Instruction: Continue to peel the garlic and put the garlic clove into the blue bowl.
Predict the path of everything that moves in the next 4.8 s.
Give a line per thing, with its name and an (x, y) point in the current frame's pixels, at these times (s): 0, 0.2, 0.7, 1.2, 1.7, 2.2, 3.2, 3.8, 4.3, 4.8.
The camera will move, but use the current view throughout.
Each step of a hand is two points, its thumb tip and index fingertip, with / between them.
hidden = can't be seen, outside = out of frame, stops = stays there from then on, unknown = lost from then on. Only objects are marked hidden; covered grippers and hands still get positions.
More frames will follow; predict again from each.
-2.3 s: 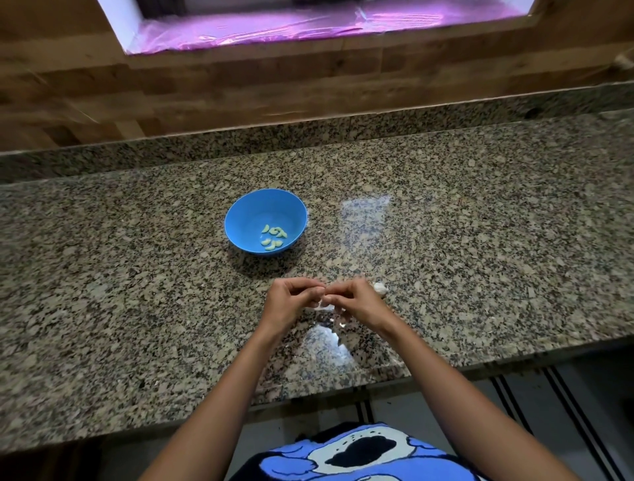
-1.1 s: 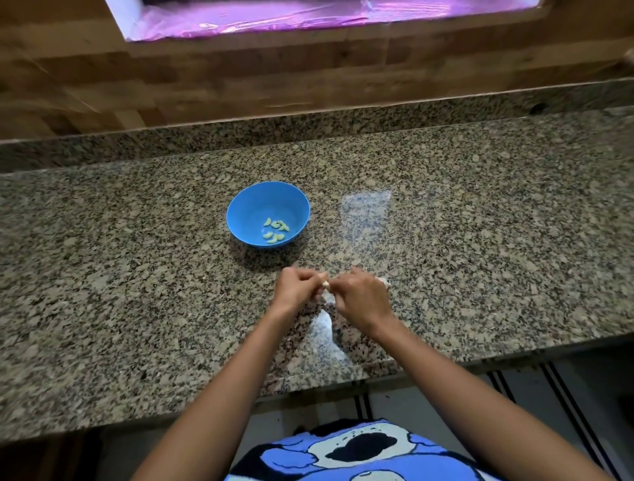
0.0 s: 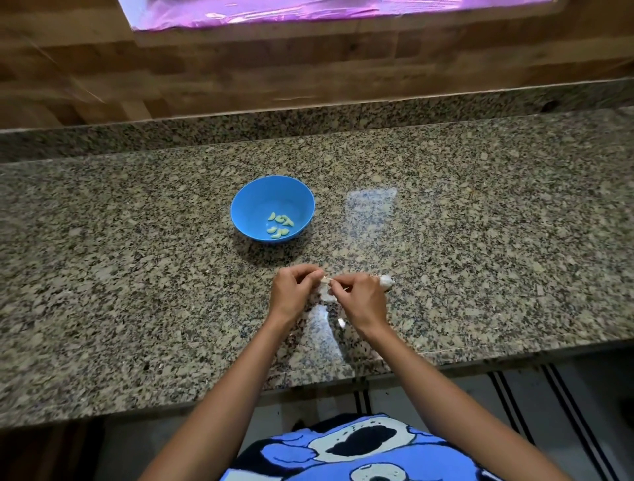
garlic clove: (326, 280) (324, 281) (320, 282) (323, 283) (333, 283) (326, 284) (268, 273) stops
bits of garlic skin: hidden hidden hidden hidden hidden hidden hidden (337, 306) (324, 301) (324, 300)
left hand: (322, 273)/(326, 272) (320, 274)/(324, 275) (316, 285)/(316, 277) (316, 289)/(317, 280) (316, 289)/(313, 283) (325, 285)/(324, 274) (298, 332)/(317, 309) (292, 310)/(296, 304) (316, 301)/(323, 298) (320, 300)/(328, 284)
right hand: (333, 280)/(328, 287) (331, 279)/(327, 285) (338, 277)/(333, 294) (328, 284)/(326, 280) (334, 284)/(332, 278) (327, 288)/(326, 280) (346, 317)/(343, 301) (339, 309)/(336, 302) (321, 301)/(313, 298) (323, 301)/(323, 299)

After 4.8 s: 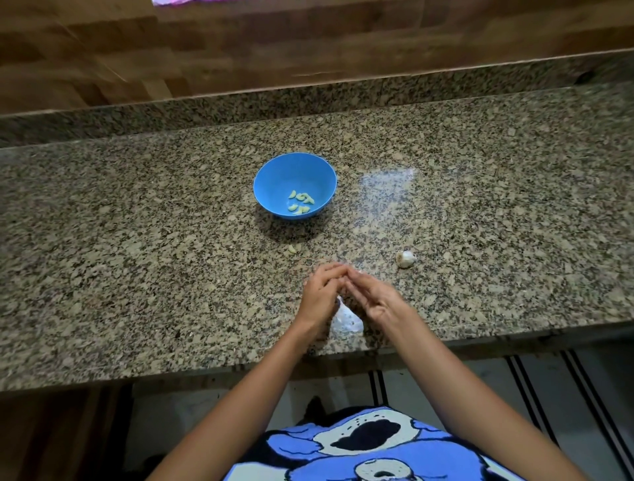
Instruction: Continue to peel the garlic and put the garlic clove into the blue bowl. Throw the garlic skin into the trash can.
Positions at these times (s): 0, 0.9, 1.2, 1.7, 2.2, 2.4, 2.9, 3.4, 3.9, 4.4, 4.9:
bits of garlic skin: (347, 275) (390, 278) (350, 280) (252, 310) outside outside outside outside hidden hidden hidden
left hand: (343, 275)/(351, 260) (337, 317)/(347, 303) (277, 336)/(291, 316) (216, 330)/(214, 323) outside outside outside outside outside outside (32, 371)/(32, 359)
right hand: (346, 275)/(345, 273) (385, 279)/(384, 276) (345, 281)/(343, 278) (250, 312)/(248, 312) outside outside outside outside outside outside (33, 356)/(40, 367)

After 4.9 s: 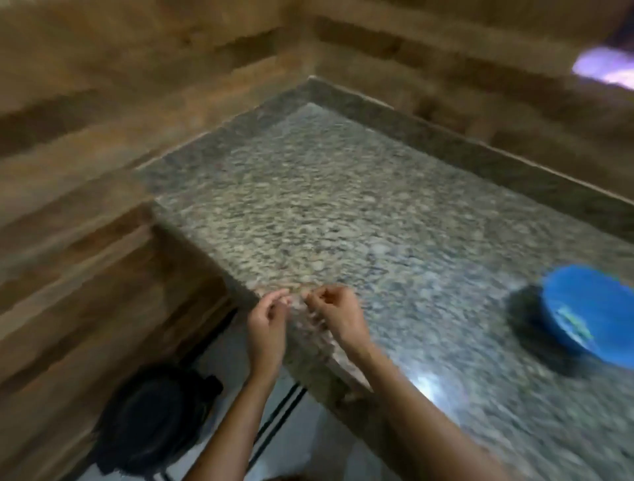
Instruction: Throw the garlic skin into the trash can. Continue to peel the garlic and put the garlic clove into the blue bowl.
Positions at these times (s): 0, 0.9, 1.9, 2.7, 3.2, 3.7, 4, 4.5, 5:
garlic clove: hidden (529, 366) (563, 321) stops
garlic clove: hidden hidden hidden (600, 421) (607, 434) (615, 448) outside (622, 477) (627, 467)
left hand: (283, 298)/(291, 291) (536, 364)/(529, 354) outside (605, 425)/(601, 414) (613, 458)/(615, 458) (613, 453)/(609, 447) outside (616, 475)/outside (626, 461)/(616, 463)
right hand: (303, 295)/(309, 311) outside outside outside outside outside outside outside (630, 473)/(619, 479)

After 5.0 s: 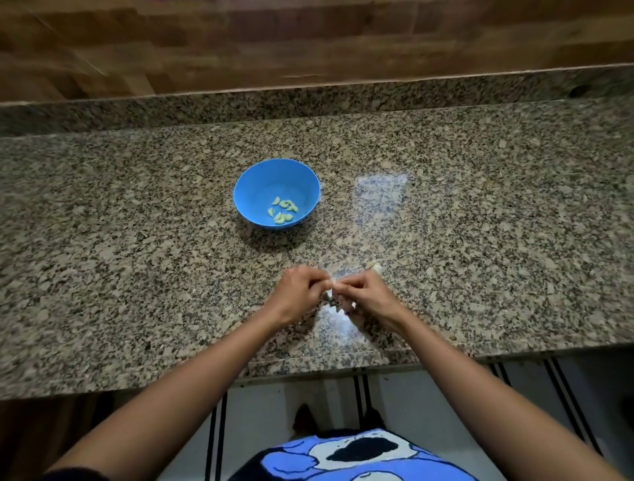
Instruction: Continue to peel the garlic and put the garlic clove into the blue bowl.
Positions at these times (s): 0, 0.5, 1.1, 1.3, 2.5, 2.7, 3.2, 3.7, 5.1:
bits of garlic skin: hidden hidden hidden hidden hidden hidden hidden (360, 293) (408, 297)
left hand: (329, 282)/(330, 286) (320, 284)/(325, 274) (334, 284)/(335, 274) (335, 288)/(339, 276) (329, 284)/(331, 276) (321, 291)/(328, 281) (334, 285)/(328, 270) (296, 271)/(301, 255) (378, 345)/(397, 333)
right hand: (332, 288)/(330, 297) (342, 284)/(337, 290) (339, 281)/(332, 290) (339, 286)/(333, 293) (339, 281)/(333, 282) (341, 280)/(338, 283) (341, 281)/(337, 283) (364, 288)/(360, 290) (412, 298)/(406, 297)

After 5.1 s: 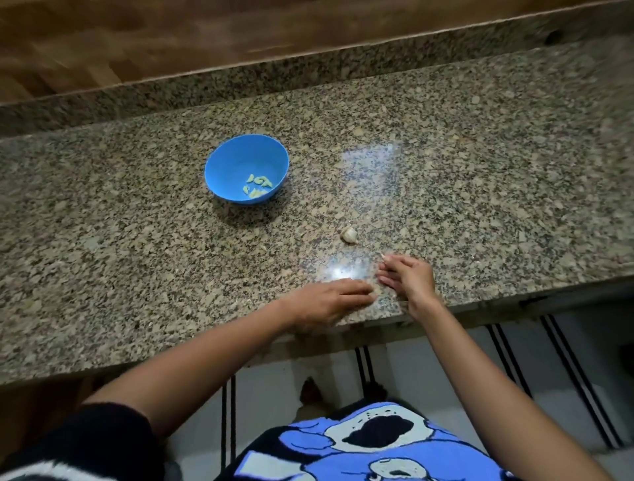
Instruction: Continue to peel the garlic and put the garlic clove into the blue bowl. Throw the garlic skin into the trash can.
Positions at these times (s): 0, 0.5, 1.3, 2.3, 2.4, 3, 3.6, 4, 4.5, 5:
bits of garlic skin: (382, 258) (348, 259) outside outside outside outside hidden hidden hidden hidden
left hand: (354, 305)/(374, 293) (280, 319)/(290, 313) outside outside outside outside outside outside (228, 266)/(223, 250) (264, 243)/(269, 236)
right hand: (386, 257)/(381, 258) (351, 255)/(347, 256) outside outside outside outside outside outside (249, 260)/(251, 241) (347, 235)/(347, 215)

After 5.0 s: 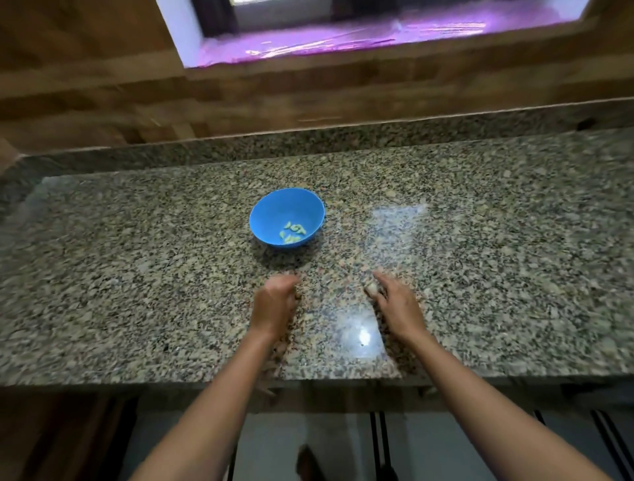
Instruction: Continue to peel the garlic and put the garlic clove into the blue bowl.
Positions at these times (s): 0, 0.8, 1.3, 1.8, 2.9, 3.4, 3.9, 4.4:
garlic bulb: (372, 289) (333, 270) (357, 264) (358, 269) (353, 285) (356, 288) (349, 285) (364, 278)
left hand: (291, 286)/(297, 280) (332, 271)/(340, 267) (353, 268)/(355, 264) (362, 271)/(358, 265) (351, 290)/(351, 283) (354, 295)/(354, 287) (345, 288)/(348, 285) (339, 287)/(339, 279)
right hand: (370, 288)/(372, 269) (352, 271)/(353, 258) (359, 269)/(360, 262) (360, 272)/(355, 267) (355, 287)/(350, 286) (358, 294)/(352, 289) (354, 289)/(350, 287) (367, 277)/(369, 272)

